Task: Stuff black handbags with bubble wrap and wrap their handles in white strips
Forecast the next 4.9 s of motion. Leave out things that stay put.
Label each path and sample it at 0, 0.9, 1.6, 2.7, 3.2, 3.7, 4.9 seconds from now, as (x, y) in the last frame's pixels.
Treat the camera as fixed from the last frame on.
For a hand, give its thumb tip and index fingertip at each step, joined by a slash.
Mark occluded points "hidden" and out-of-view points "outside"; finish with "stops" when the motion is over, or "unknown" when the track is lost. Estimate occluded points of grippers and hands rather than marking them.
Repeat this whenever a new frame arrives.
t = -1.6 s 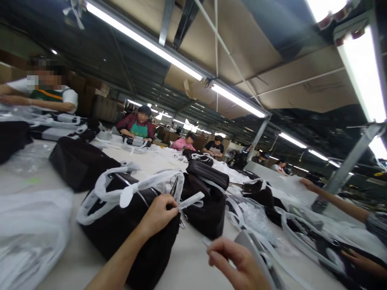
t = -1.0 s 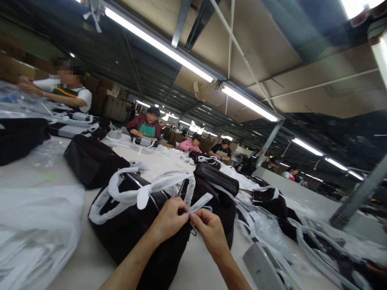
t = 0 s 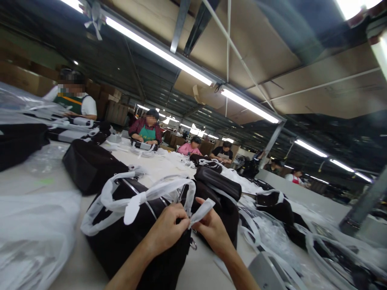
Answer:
left hand: (188, 221)/(187, 232) (189, 220)/(190, 232) (189, 219)/(193, 230) (190, 214)/(189, 218) (190, 222)/(192, 224) (191, 231)/(197, 241) (189, 221)/(194, 226)
right hand: (191, 223)/(195, 200) (191, 228)/(187, 227) (191, 223)/(187, 215) (192, 221)/(186, 216) (195, 219)/(192, 215) (199, 219)/(193, 218) (195, 223)/(192, 226)

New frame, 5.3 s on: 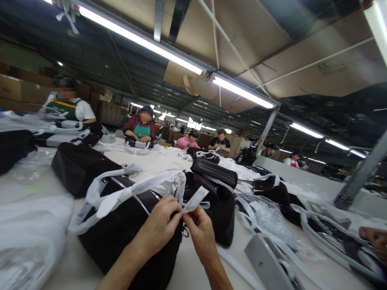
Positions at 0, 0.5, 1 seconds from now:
black handbag with white-wrapped handles: (132, 235) (134, 238) (141, 246)
white wrapping strip: (194, 201) (200, 212) (199, 212)
left hand: (180, 213)/(184, 219) (174, 212)/(180, 208) (131, 199)/(131, 171)
right hand: (182, 213)/(182, 209) (184, 222)/(182, 206) (188, 241)/(178, 212)

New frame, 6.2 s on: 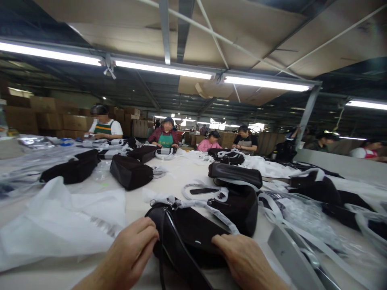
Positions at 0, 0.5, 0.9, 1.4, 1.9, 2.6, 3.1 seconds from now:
black handbag with white-wrapped handles: (190, 240) (195, 245) (191, 245) (193, 252) (201, 245) (185, 248) (183, 249)
right hand: (227, 249)/(217, 252) (215, 276)/(215, 277) (235, 275)/(239, 282) (219, 276)/(223, 265) (229, 192)/(205, 215) (216, 248)/(201, 239) (225, 245)/(211, 240)

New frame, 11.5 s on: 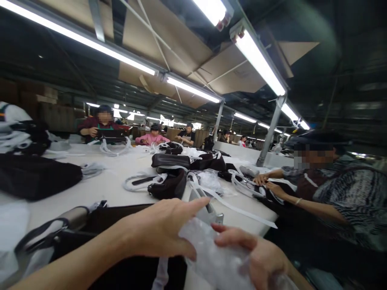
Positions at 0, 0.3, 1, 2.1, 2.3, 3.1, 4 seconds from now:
bubble wrap sheet: (218, 258) (235, 221) (225, 205) (236, 211) (227, 208) (251, 223) (237, 211)
left hand: (194, 251)/(210, 206) (204, 187)/(211, 178) (189, 164)/(187, 154) (228, 160)/(231, 162) (218, 155)/(219, 157) (268, 184)/(278, 180) (223, 161)/(221, 164)

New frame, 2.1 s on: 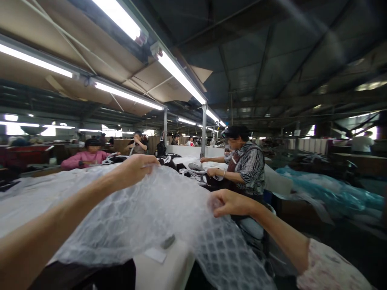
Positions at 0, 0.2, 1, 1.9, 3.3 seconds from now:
bubble wrap sheet: (166, 217) (160, 219) (177, 224) (171, 215) (167, 228)
left hand: (153, 171)/(159, 171) (144, 168)/(149, 168) (186, 182)/(194, 175) (153, 172)/(154, 175) (219, 211)/(223, 213)
right hand: (213, 216)/(209, 209) (211, 204)/(215, 209) (205, 194)/(212, 200) (213, 215)/(214, 217) (238, 212)/(246, 227)

